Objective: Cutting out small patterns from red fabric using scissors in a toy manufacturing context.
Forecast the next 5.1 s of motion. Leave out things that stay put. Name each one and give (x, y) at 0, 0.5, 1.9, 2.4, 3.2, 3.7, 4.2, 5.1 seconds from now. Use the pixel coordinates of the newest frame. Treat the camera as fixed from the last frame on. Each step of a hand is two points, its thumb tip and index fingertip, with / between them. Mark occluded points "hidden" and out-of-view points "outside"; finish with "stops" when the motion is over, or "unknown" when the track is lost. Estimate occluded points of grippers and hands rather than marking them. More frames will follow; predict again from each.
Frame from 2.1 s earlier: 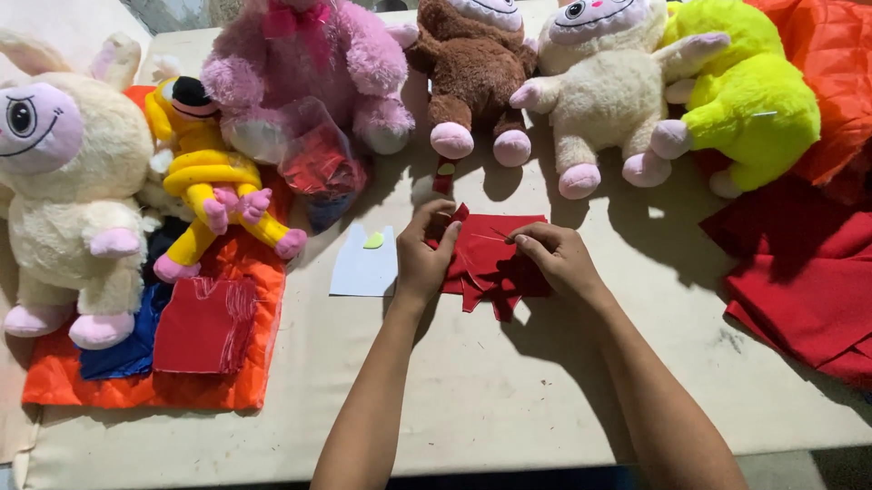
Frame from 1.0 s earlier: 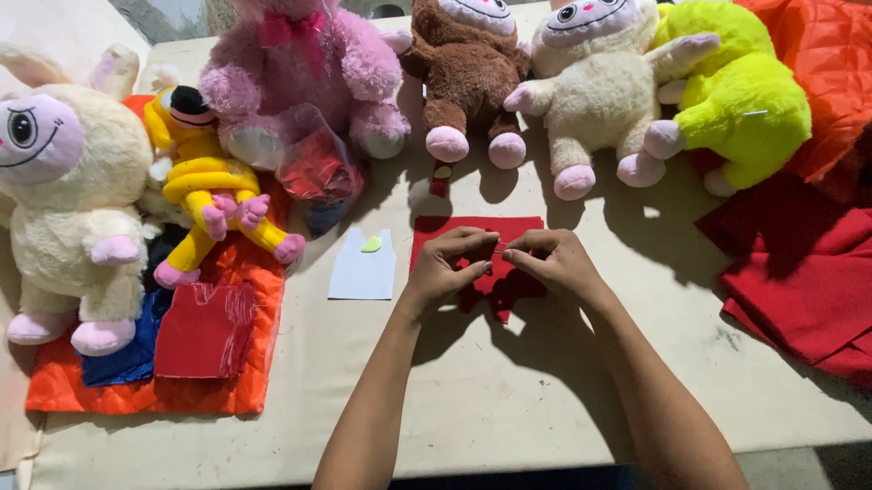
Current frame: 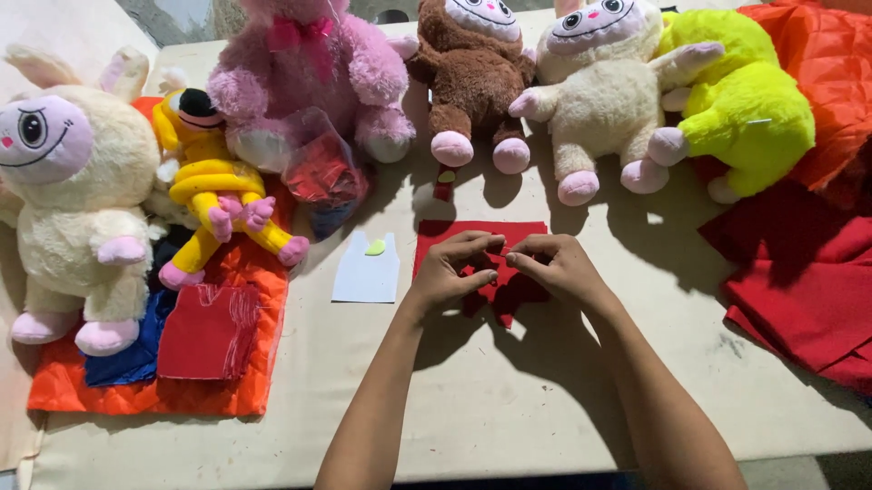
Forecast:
small black thread snips: hidden hidden (525, 245) (500, 259) (512, 242) (519, 232) (524, 236) hidden
thin needle with thread: hidden (493, 245) hidden hidden (505, 228) hidden hidden (505, 247)
left hand: (496, 279)/(499, 235) (375, 191)/(345, 145) (496, 244)/(503, 237) (482, 239)/(496, 230) (491, 257)/(474, 234) (506, 269)/(490, 236) (506, 272)/(493, 239) (492, 253)/(491, 224)
right hand: (511, 259)/(503, 262) (515, 256)/(506, 253) (525, 243)/(525, 236) (504, 256)/(500, 253) (519, 233)/(514, 228) (511, 251)/(512, 227) (509, 258)/(514, 226) (521, 247)/(509, 254)

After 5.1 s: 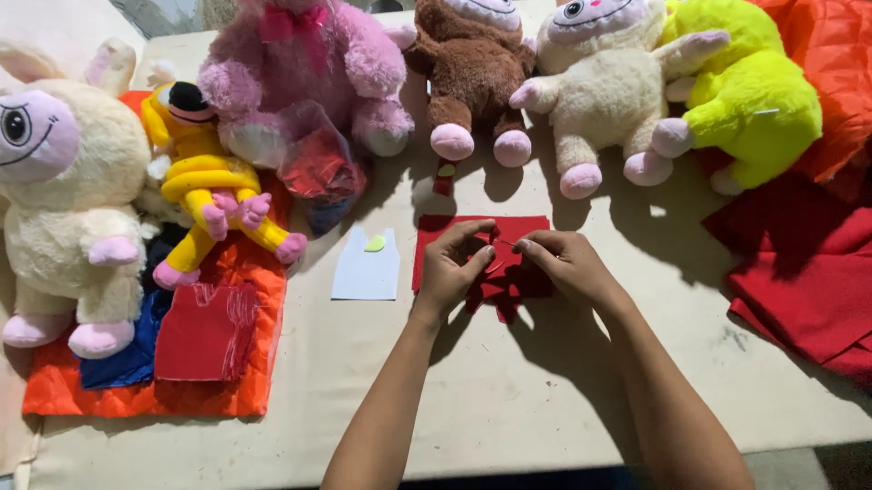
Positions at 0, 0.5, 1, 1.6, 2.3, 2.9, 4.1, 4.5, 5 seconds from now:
small black thread snips: hidden hidden hidden (514, 239) (527, 234) (548, 226) hidden hidden hidden
thin needle with thread: (507, 242) (505, 243) (492, 241) (477, 232) (490, 239) hidden hidden hidden hidden
left hand: (493, 249)/(492, 219) (499, 255)/(496, 221) (475, 234)/(476, 210) (454, 222)/(458, 203) (372, 170)/(377, 176) (510, 248)/(498, 207) (498, 254)/(499, 224) stops
right hand: (523, 242)/(511, 249) (519, 245)/(511, 252) (503, 253)/(501, 234) (495, 257)/(490, 235) (510, 243)/(508, 247) (524, 232)/(522, 234) (512, 248)/(506, 259) stops

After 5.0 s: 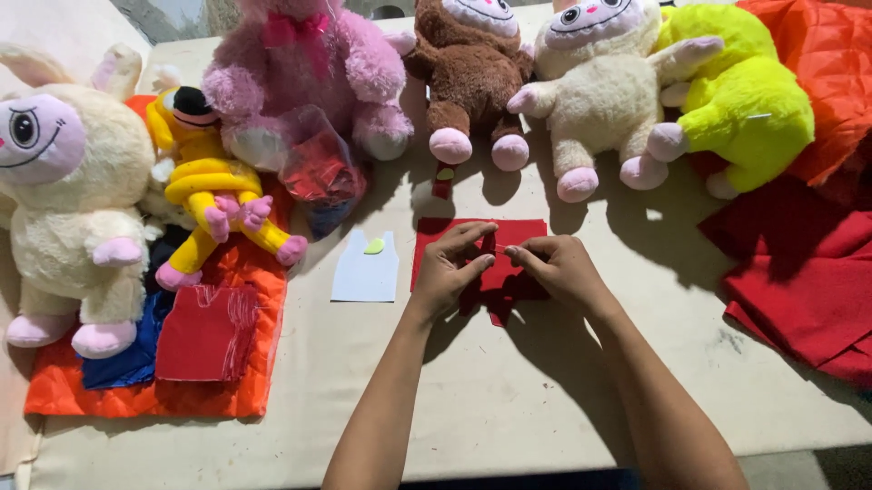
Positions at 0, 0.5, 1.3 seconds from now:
thin needle with thread: hidden (498, 248) (517, 241)
left hand: (494, 260)/(492, 224) (498, 263)/(492, 222) (505, 278)/(501, 232)
right hand: (515, 252)/(510, 262) (517, 253)/(510, 262) (538, 239)/(531, 255)

